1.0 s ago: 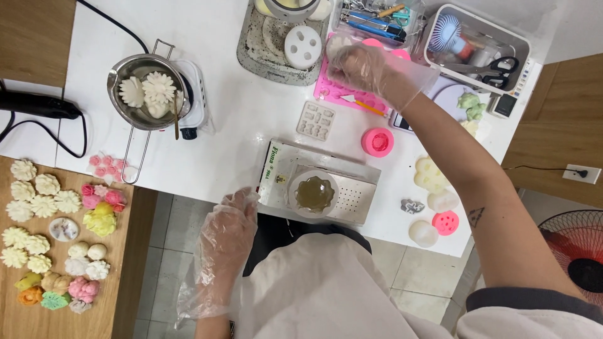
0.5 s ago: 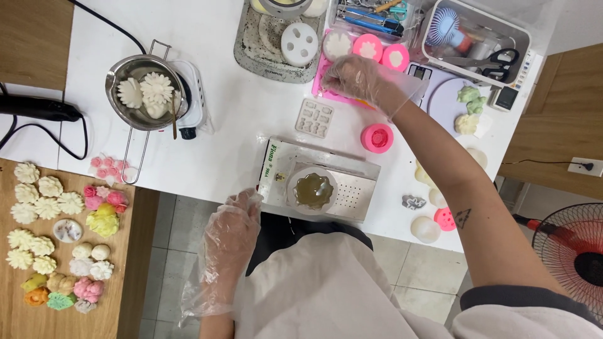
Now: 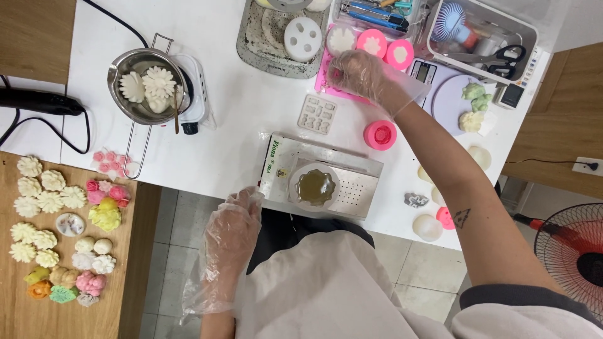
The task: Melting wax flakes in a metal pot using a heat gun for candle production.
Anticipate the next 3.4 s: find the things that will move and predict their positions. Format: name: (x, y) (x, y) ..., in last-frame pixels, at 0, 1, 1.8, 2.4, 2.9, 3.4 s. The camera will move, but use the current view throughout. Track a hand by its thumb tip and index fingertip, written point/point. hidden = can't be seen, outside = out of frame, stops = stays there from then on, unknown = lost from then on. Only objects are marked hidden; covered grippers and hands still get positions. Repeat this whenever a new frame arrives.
small yellow-handled tool with white tip: hidden hidden (357, 101) (391, 55) (364, 6) (406, 12)
left hand: (253, 203)/(251, 190) (256, 203)/(251, 192) (257, 203)/(254, 191) (255, 205)/(250, 193) (246, 209)/(241, 194) (366, 213)/(357, 178)
right hand: (335, 78)/(333, 73) (328, 84)/(329, 76) (362, 111)/(371, 98) (393, 65)/(398, 63) (377, 11)/(383, 0) (561, 135)/(562, 77)

